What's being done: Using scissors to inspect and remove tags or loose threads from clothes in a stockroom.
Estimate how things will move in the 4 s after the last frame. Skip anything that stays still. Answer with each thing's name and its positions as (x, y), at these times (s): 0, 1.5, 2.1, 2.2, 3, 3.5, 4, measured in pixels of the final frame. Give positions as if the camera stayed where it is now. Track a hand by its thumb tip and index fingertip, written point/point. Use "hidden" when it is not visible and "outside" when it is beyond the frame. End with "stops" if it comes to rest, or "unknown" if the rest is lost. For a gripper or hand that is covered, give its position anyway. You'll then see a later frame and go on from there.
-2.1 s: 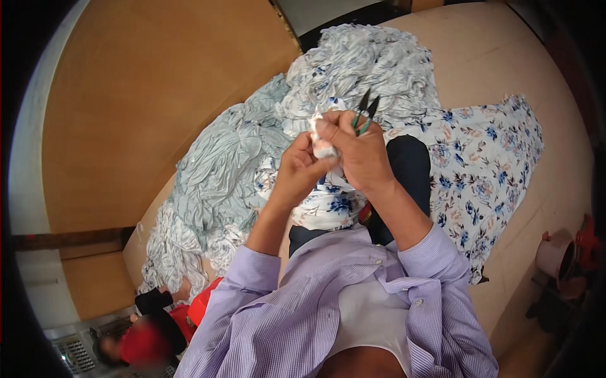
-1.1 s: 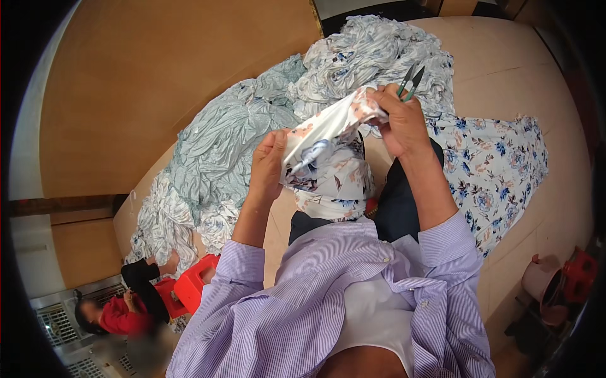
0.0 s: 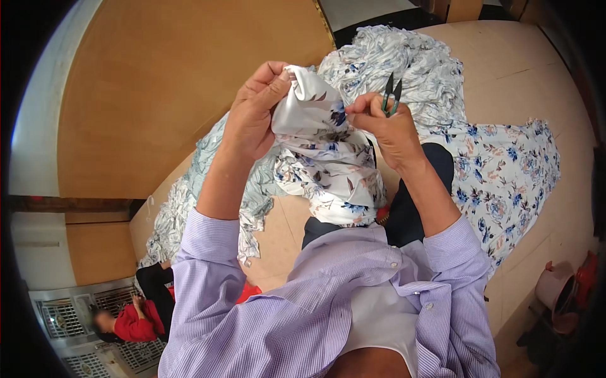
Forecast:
green-handled thread snips: (391, 96) (380, 113) (383, 116) (389, 98) (400, 67) (481, 77) (547, 126)
white floral dress: (327, 161) (323, 156) (330, 162) (325, 148) (258, 82) (268, 84) (279, 95)
left hand: (287, 73)/(296, 74) (257, 61)/(260, 63) (267, 104)/(276, 90) (252, 74)/(265, 53) (70, 58)/(73, 40) (59, 88)/(61, 73) (56, 111)/(57, 98)
right hand: (352, 117)/(366, 122) (352, 127)/(386, 131) (361, 128)/(384, 128) (363, 114)/(380, 119) (388, 70)/(391, 76) (467, 76)/(468, 84) (537, 126)/(539, 131)

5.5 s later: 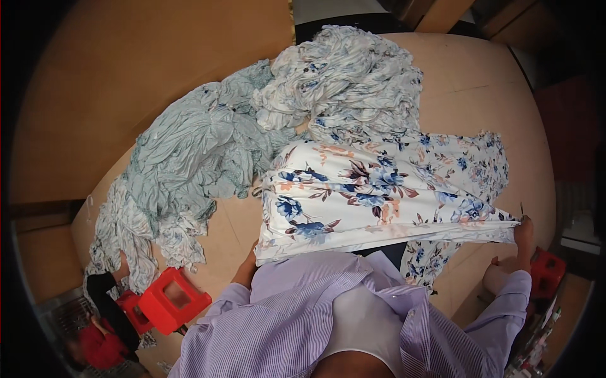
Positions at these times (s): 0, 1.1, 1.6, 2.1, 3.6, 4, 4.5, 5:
green-handled thread snips: (523, 215) (518, 211) hidden hidden (548, 308) (451, 295) (438, 318) (426, 315)
white floral dress: (365, 198) (358, 207) (321, 77) (461, 177) (547, 194) (505, 196) (496, 205) (473, 198)
left hand: (273, 247)/(271, 234) (178, 234)/(183, 229) (52, 82)/(57, 74) (81, 103)/(86, 100) (479, 54)/(484, 51) (391, 117)/(396, 120) (379, 87)/(385, 89) (360, 112)/(363, 112)
right hand: (521, 226)/(521, 224) (506, 212)/(503, 208) (562, 144)/(558, 138) (558, 217)/(555, 210) (542, 298)/(543, 295) (442, 295)/(443, 296) (426, 316)/(428, 316) (416, 311)/(419, 318)

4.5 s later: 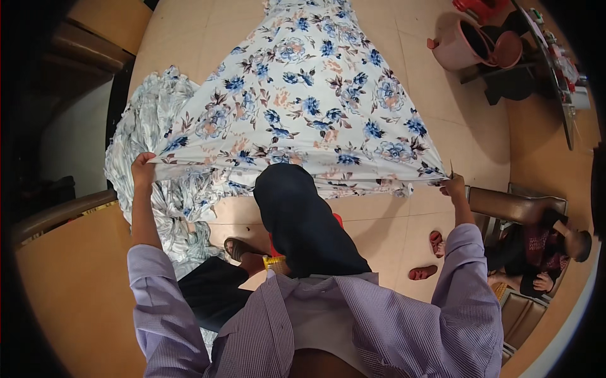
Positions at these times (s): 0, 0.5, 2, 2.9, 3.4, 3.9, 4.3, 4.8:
green-handled thread snips: (452, 175) (440, 179) (305, 169) (256, 207) (169, 284) (139, 303) (141, 300) (238, 253)
white floral dress: (303, 104) (304, 110) (287, 105) stops
inside-out white floral dress: hidden hidden (182, 208) (110, 287) (133, 366) outside outside (212, 318)
left hand: (152, 165)/(155, 158) (178, 183)/(179, 178) (181, 204)/(184, 203) (75, 313)/(76, 306) unknown
right hand: (439, 187)/(441, 185) (428, 189)/(438, 189) (300, 169)/(312, 186) (249, 208)/(266, 209) (172, 300)/(172, 285) (149, 307)/(140, 302) (151, 301)/(141, 305) (240, 259)/(236, 257)

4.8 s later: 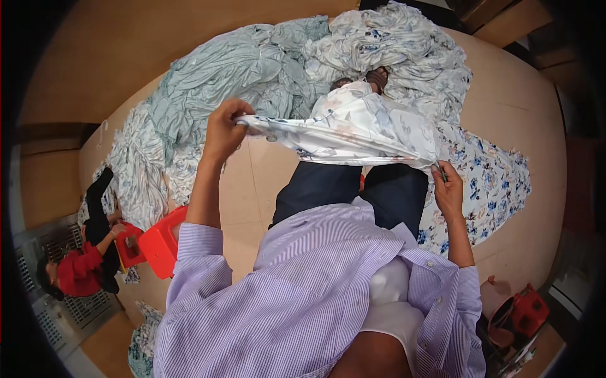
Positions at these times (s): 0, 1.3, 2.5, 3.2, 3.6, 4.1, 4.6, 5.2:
green-handled thread snips: (441, 172) (396, 159) (404, 157) (412, 147) (413, 144) (412, 146) (401, 148) (397, 149)
inside-out white floral dress: (365, 132) (361, 150) (375, 151) stops
left hand: (253, 122)/(252, 112) (234, 181)/(238, 176) (382, 147)/(389, 143) (384, 143)/(391, 140) (385, 144)/(389, 145) (385, 138)/(385, 140) stops
right hand: (433, 172)/(433, 167) (385, 164)/(388, 164) (391, 153)/(389, 149) (394, 150)/(390, 148) (396, 146)/(390, 147) (403, 147)/(397, 149) (403, 151)/(401, 158) (394, 152)/(395, 156)

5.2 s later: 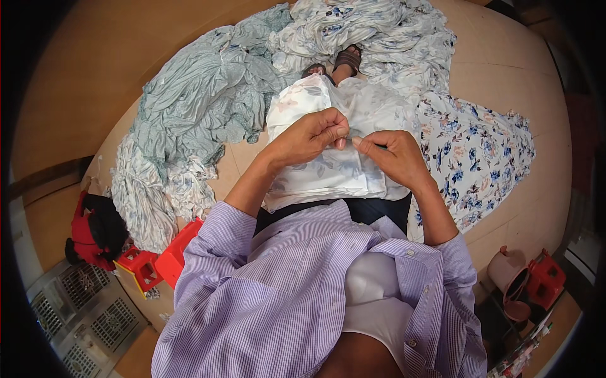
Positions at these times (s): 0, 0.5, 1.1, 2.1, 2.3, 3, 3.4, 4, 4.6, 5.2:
green-handled thread snips: (365, 142) (380, 116) (343, 91) (355, 77) (352, 68) (345, 69) (347, 68) (348, 76) (350, 67) (357, 60)
inside-out white floral dress: (336, 146) (331, 143) (328, 140) (331, 137) (332, 135) (335, 130) (334, 130) (334, 135) stops
left hand: (343, 132)/(344, 136) (255, 114)/(258, 116) (313, 72)/(312, 72) (318, 78)/(317, 81) (316, 68)/(318, 72) (319, 49)/(320, 52) (323, 50)/(325, 51) (277, 54)/(279, 56) (302, 91)/(298, 86) (329, 78)/(329, 83)
right hand: (360, 147)/(365, 149) (361, 125)/(369, 128) (333, 95)/(333, 106) (347, 79)/(344, 88) (351, 73)/(346, 84) (342, 72)/(347, 74) (343, 71)/(349, 73) (338, 78)/(337, 87) (333, 74)/(334, 77) (345, 68)/(344, 75)

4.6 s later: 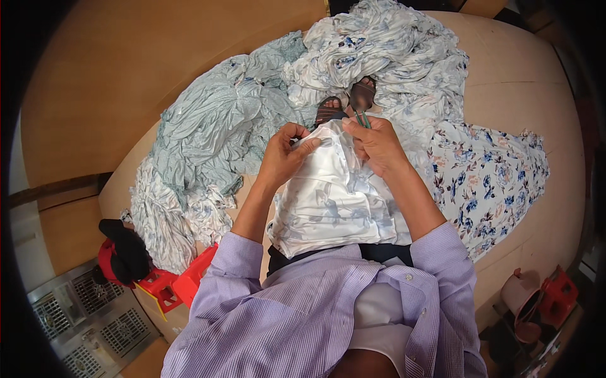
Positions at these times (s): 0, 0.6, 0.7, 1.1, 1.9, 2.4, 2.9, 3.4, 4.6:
green-handled thread snips: (362, 116) (368, 112) (368, 115) (351, 134) (350, 137) (363, 138) (364, 146) (377, 191) (309, 171)
inside-out white floral dress: (343, 187) (346, 191) (346, 189) (346, 190) (343, 191) (345, 190) (338, 191) (343, 206) (330, 215)
left hand: (315, 141)/(311, 136) (340, 130)/(341, 135) (337, 127)/(338, 132) (333, 122)/(334, 130) (338, 125)/(338, 129) (313, 115)/(315, 116) (293, 165)/(289, 162) (279, 199)/(274, 196) (267, 184)/(268, 179)
right hand: (345, 125)/(346, 126) (356, 121)/(355, 127) (360, 122)/(357, 128) (355, 137)/(357, 147) (349, 144)/(355, 150) (353, 145)/(357, 148) (358, 158)/(361, 162) (370, 203)/(373, 206) (300, 184)/(302, 177)

